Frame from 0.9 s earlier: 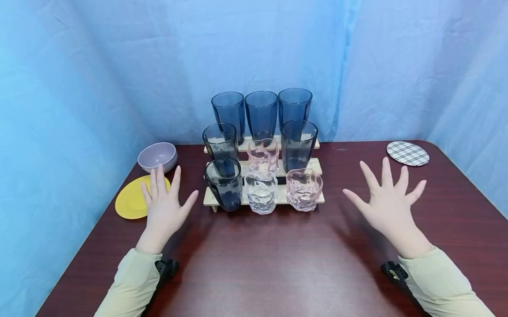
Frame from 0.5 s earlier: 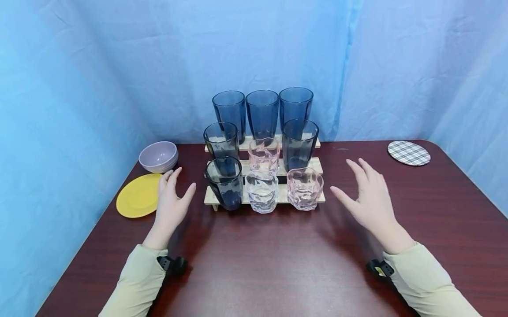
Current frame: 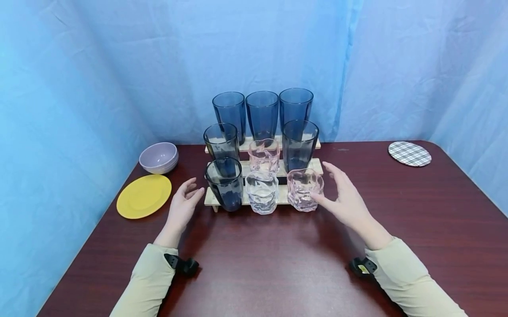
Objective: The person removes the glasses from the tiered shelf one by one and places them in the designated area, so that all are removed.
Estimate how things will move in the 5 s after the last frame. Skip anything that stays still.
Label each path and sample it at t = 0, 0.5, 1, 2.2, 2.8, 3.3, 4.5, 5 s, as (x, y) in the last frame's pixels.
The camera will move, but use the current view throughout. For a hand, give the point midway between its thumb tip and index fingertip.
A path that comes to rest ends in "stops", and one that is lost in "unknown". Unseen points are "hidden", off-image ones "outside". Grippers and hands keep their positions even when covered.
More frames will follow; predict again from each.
short pink textured glass: (305, 189) (306, 189) (306, 189) (327, 187) (356, 171) (374, 161) (386, 161) (387, 161)
left hand: (205, 183) (210, 191) (212, 194) stops
right hand: (320, 178) (308, 184) (307, 183) (326, 183) (359, 164) (376, 155) (389, 154) (393, 154)

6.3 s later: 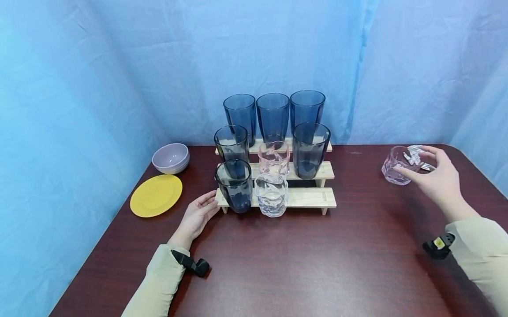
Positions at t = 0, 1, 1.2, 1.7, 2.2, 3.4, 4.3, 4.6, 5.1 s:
short clear textured glass: (271, 195) (271, 195) (271, 195) (271, 195) (271, 195) (272, 196) (275, 200) (281, 201) (301, 199)
right hand: (410, 157) (361, 172) (345, 177) (301, 187) (283, 188) (276, 190) (279, 195) (285, 196) (305, 195)

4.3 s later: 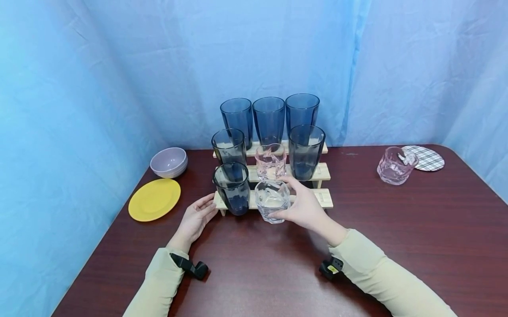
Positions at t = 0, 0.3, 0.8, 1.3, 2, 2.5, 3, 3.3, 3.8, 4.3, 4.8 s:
short clear textured glass: (272, 202) (278, 202) (298, 200) (325, 195) (350, 192) (360, 182) (362, 171) (359, 164) (358, 164) (360, 167) (362, 166)
right hand: (276, 197) (282, 198) (302, 196) (329, 192) (354, 188) (365, 177) (366, 165) (364, 158) (362, 159) (364, 162) (366, 161)

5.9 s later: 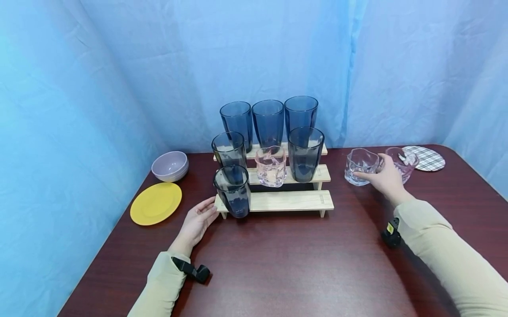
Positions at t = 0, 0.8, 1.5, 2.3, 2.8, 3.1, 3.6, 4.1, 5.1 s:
right hand: (369, 163) (371, 177) (357, 186) (304, 189) (268, 191) (253, 187) (239, 181) (239, 182) (241, 186)

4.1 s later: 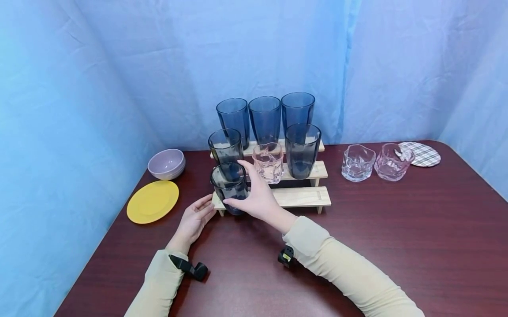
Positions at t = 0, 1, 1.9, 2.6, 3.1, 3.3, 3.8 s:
tall smoky gray glass: (230, 188) (233, 191) (247, 200) (278, 209) (314, 205) (332, 201) (376, 195)
right hand: (236, 179) (238, 183) (251, 195) (282, 205) (318, 200) (337, 195) (382, 188)

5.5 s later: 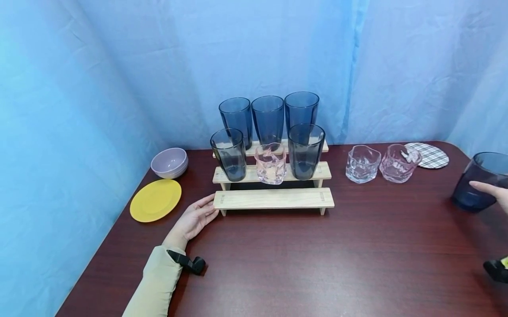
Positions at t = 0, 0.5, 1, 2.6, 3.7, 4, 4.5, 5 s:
right hand: (499, 174) (499, 168) (482, 184) unknown

